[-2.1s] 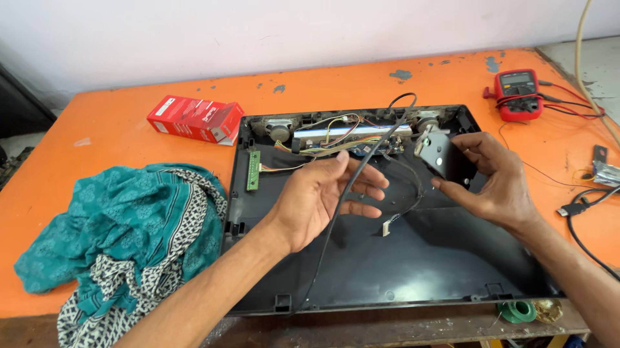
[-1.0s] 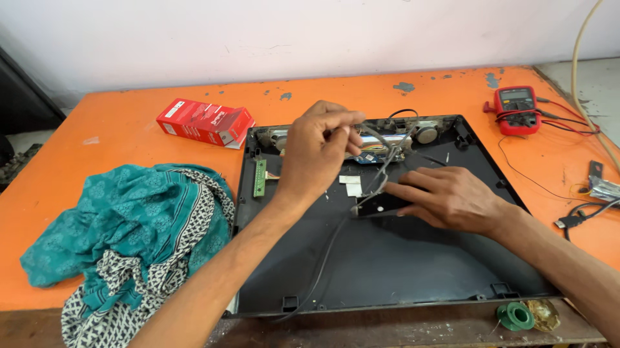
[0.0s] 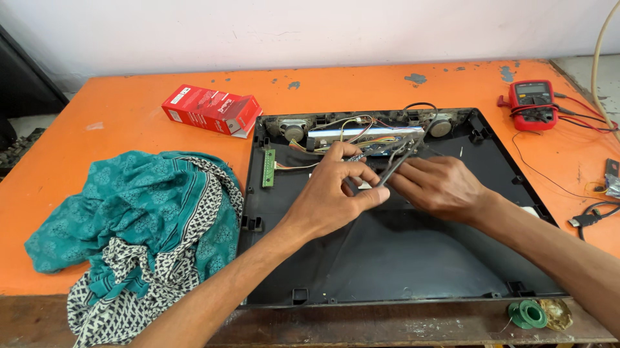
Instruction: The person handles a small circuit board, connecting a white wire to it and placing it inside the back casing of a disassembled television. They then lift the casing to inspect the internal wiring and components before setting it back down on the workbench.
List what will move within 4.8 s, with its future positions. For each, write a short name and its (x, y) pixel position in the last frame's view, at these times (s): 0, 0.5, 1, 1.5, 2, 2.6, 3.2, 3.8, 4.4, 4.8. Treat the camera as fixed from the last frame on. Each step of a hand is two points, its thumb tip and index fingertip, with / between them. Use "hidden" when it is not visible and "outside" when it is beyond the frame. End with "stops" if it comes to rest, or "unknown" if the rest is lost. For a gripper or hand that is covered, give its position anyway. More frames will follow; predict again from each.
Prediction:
small black circuit board: (385, 186) (372, 175) (378, 173) (373, 173) (363, 165) (344, 172) stops
black power cable: (380, 184) (392, 179) stops
grey wire with white connector: (392, 158) (354, 140) (364, 137) (363, 134) (360, 129) (347, 137) (341, 136) (350, 130) stops
left hand: (378, 194)/(371, 189) (331, 187)/(325, 154) (339, 165)/(335, 161) (335, 157)/(331, 151) (328, 153)/(330, 148) (312, 173)/(315, 168) (310, 175)/(315, 168) (318, 189)/(319, 168) stops
right hand: (402, 189)/(395, 177) (387, 191)/(379, 170) (392, 188)/(386, 169) (381, 195)/(377, 174) (374, 184)/(368, 172) (361, 184)/(350, 176) (360, 184)/(350, 178) (380, 177)/(369, 158) (374, 181)/(369, 161) (373, 182)/(369, 162)

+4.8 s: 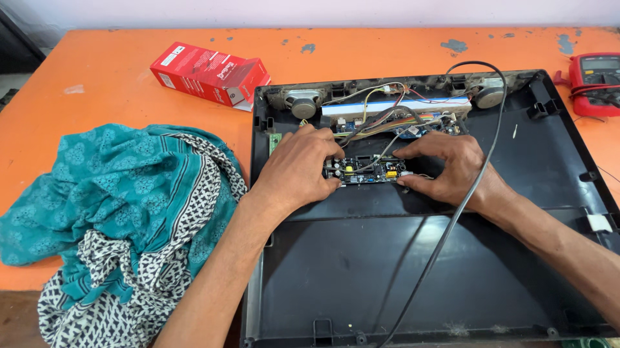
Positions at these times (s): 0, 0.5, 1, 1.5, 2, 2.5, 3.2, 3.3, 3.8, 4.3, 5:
small black circuit board: (364, 170) (368, 167) (368, 168) (371, 165) (372, 163) (378, 164) (372, 161) (372, 161) (384, 167) (388, 166) (386, 170)
grey wire with white connector: (380, 118) (380, 118) (380, 118) (380, 118) (380, 118) (380, 118) (385, 113) (384, 114) (389, 110) stops
left hand: (335, 187)/(337, 160) (333, 185)/(336, 160) (332, 188)/(338, 150) (333, 180)/(338, 147) (333, 173)/(339, 148) (336, 188)/(342, 186) (307, 158)/(331, 131) (312, 165)/(337, 133) (369, 182)/(379, 154) (370, 179)/(387, 144) (383, 186)/(382, 157)
right hand: (402, 180)/(398, 154) (402, 179)/(399, 151) (408, 182)/(395, 142) (409, 177)/(404, 150) (410, 173)/(405, 150) (411, 175)/(402, 150) (416, 171)/(398, 148) (416, 170)/(399, 148) (417, 179)/(401, 148) (426, 182)/(425, 160) (407, 179)/(405, 152)

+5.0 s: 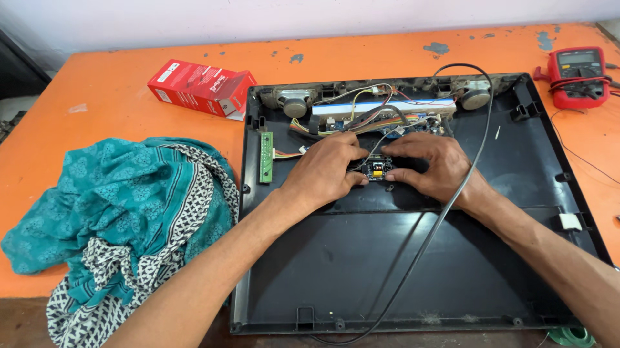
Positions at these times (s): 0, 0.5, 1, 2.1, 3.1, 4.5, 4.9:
small black circuit board: (368, 170) (368, 168) (355, 164) (356, 161) (342, 164) (343, 161) (351, 157)
black television back casing: (409, 201) (409, 201) (409, 201) (409, 192) (407, 191) (380, 198) (380, 194)
left hand: (366, 185)/(364, 157) (364, 182)/(361, 160) (287, 140)/(262, 110) (274, 157)/(271, 143) (275, 158)/(270, 149) (267, 157)/(267, 137) (264, 161)/(268, 138)
right hand: (388, 177)/(386, 152) (387, 175)/(383, 151) (386, 176)/(387, 148) (366, 175)/(362, 144) (335, 173)/(329, 153) (351, 183)/(339, 157) (471, 212)/(447, 183)

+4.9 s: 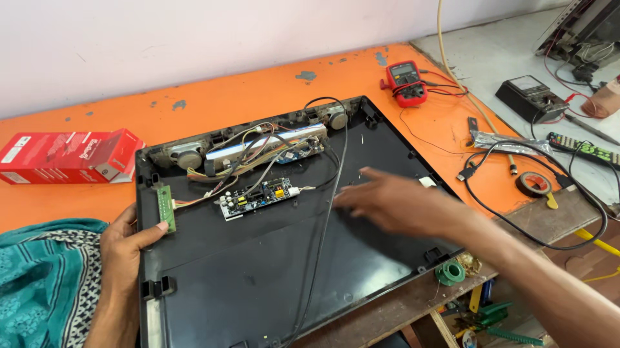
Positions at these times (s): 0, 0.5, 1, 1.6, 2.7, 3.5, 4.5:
small black circuit board: (256, 198) (256, 198) (256, 198) (243, 197) (284, 198) stops
black television back casing: (291, 220) (290, 217) (295, 210) (294, 214) (295, 216) (341, 192) (346, 202)
thin red and black wire: hidden hidden hidden hidden hidden (197, 244) (182, 258)
left hand: (162, 226)/(162, 200) (155, 225)/(153, 198) (161, 227)/(158, 199) (160, 229)/(154, 195) (135, 211)/(158, 213) (153, 255)/(163, 223) (147, 246)/(156, 236)
right hand: (359, 215)/(336, 196) (428, 190)/(413, 180) (337, 185)/(324, 175) (243, 213)/(215, 189) outside/(246, 309) (367, 298)/(332, 275) (355, 313)/(321, 287)

